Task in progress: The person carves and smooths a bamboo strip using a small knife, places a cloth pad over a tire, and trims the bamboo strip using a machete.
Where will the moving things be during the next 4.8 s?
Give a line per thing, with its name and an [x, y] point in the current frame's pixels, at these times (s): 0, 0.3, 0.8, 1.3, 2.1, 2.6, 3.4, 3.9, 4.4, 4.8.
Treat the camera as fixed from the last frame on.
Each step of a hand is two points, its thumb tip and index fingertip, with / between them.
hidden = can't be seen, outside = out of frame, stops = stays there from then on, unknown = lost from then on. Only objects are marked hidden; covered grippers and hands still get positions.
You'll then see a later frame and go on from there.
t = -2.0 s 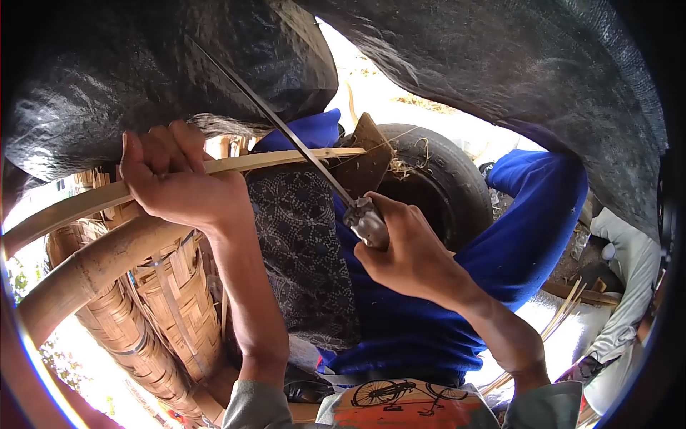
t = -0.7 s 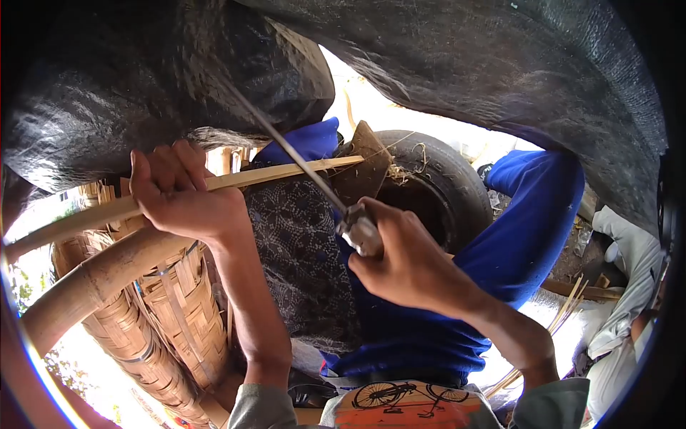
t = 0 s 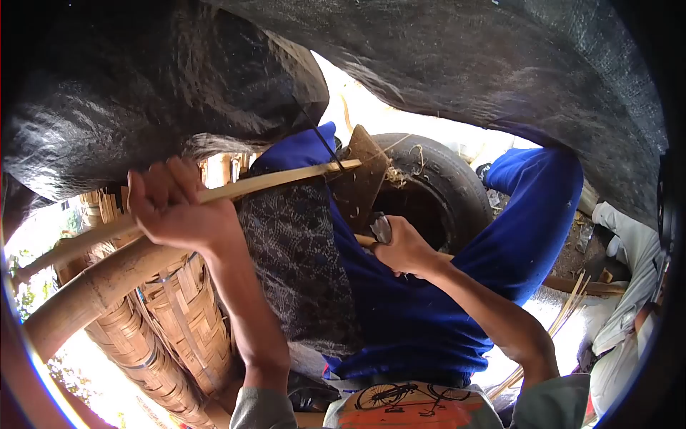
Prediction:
long bamboo strip: [210, 195] [212, 193] [214, 190] [216, 187] [215, 193] [216, 191] [224, 193] [225, 189] [215, 186] [213, 184]
machete with metal handle: [343, 172] [297, 162] [317, 176] [333, 189] [327, 170] [337, 186] [327, 169] [320, 158] [334, 171] [336, 171]
right hand: [371, 249]/[373, 243] [355, 245]/[354, 238] [363, 251]/[361, 244] [367, 248]/[372, 243] [363, 254]/[367, 247] [368, 253]/[367, 247] [367, 236]/[372, 231] stops

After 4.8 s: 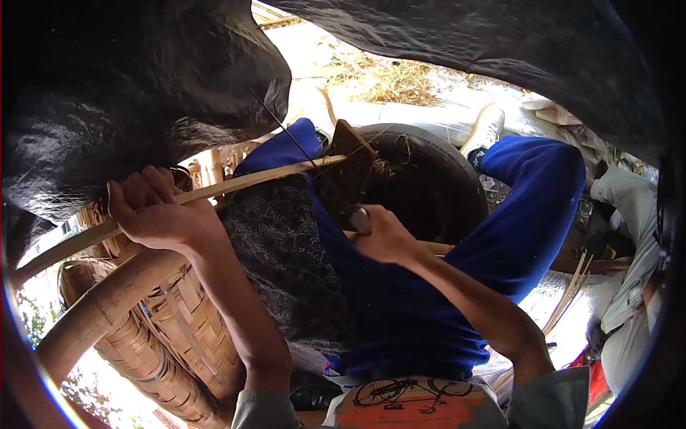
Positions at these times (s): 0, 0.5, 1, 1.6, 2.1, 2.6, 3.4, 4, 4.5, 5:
long bamboo strip: [193, 195] [193, 196] [197, 189] [196, 199] [194, 208] [174, 192] [170, 190] [167, 194] [173, 194] [169, 207]
machete with metal handle: [318, 169] [339, 165] [342, 158] [344, 125] [347, 135] [352, 142] [355, 138] [359, 142] [343, 141] [322, 138]
left hand: [111, 183]/[140, 218] [111, 184]/[136, 214] [111, 180]/[135, 210] [121, 185]/[152, 213] [173, 184]/[204, 204] [170, 154]/[202, 179] [174, 154]/[202, 176] [171, 157]/[197, 182] [175, 153]/[198, 181] [169, 167]/[196, 195]
right hand: [353, 232]/[354, 226] [378, 225]/[376, 217] [384, 218]/[383, 208] [389, 180]/[389, 174] [393, 188]/[394, 178] [398, 193]/[400, 186] [403, 188]/[403, 183] [403, 189]/[401, 183] [393, 192]/[391, 187] [371, 200]/[369, 193]

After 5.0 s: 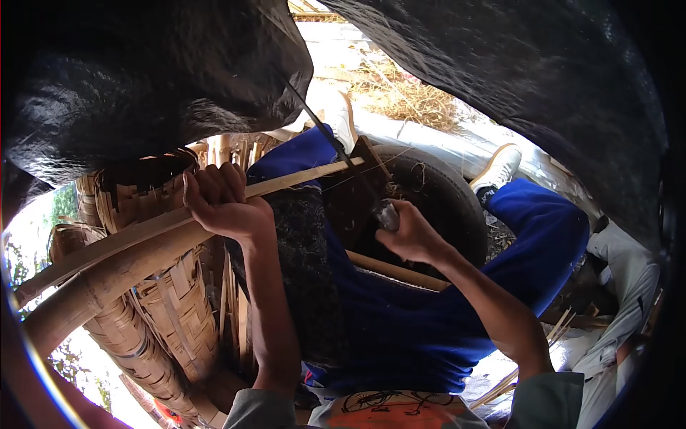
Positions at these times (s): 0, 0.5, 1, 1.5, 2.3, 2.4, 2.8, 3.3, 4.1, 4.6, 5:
long bamboo strip: [180, 216] [183, 215] [187, 217] [188, 221] [186, 214] [183, 216] [186, 215] [190, 214] [183, 230] [154, 262] [150, 264]
machete with metal handle: [345, 159] [328, 181] [330, 170] [320, 162] [352, 172] [351, 171] [356, 170] [346, 161] [384, 163] [460, 233] [375, 347]
left hand: [184, 172]/[210, 207] [190, 171]/[216, 207] [197, 177]/[223, 212] [205, 176]/[227, 211] [195, 174]/[219, 209] [195, 173]/[219, 209] unknown
right hand: [383, 231]/[382, 223] [383, 243]/[385, 240] [383, 236]/[383, 224] [382, 239]/[381, 230] [389, 232]/[392, 223] [387, 232]/[389, 222] [389, 226]/[391, 216] [390, 225]/[392, 215] [413, 216]/[416, 205] [493, 321]/[514, 307] [441, 362]/[460, 345]

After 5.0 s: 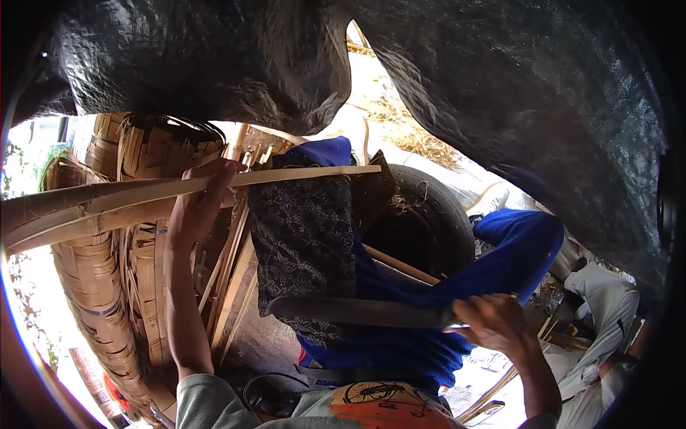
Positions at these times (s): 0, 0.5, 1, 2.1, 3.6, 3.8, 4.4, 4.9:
long bamboo strip: [193, 184] [197, 199] [199, 197] [237, 201] [262, 180] [264, 180] [261, 176] [267, 173]
machete with metal handle: [386, 314] [315, 303] [317, 303] [326, 305] stops
left hand: [229, 164]/[237, 168] [221, 196]/[223, 182] [219, 186]/[220, 185] [218, 197]/[216, 198] [194, 183]/[205, 195] [203, 182]/[215, 198] [208, 176]/[220, 193] [216, 172]/[225, 183]
right hand: [447, 329]/[464, 311] [343, 312]/[345, 299] [357, 313]/[353, 295] [356, 146]/[361, 157] [362, 162]/[355, 148] [389, 171]/[379, 152] [406, 157]/[398, 140] [411, 166]/[392, 145]

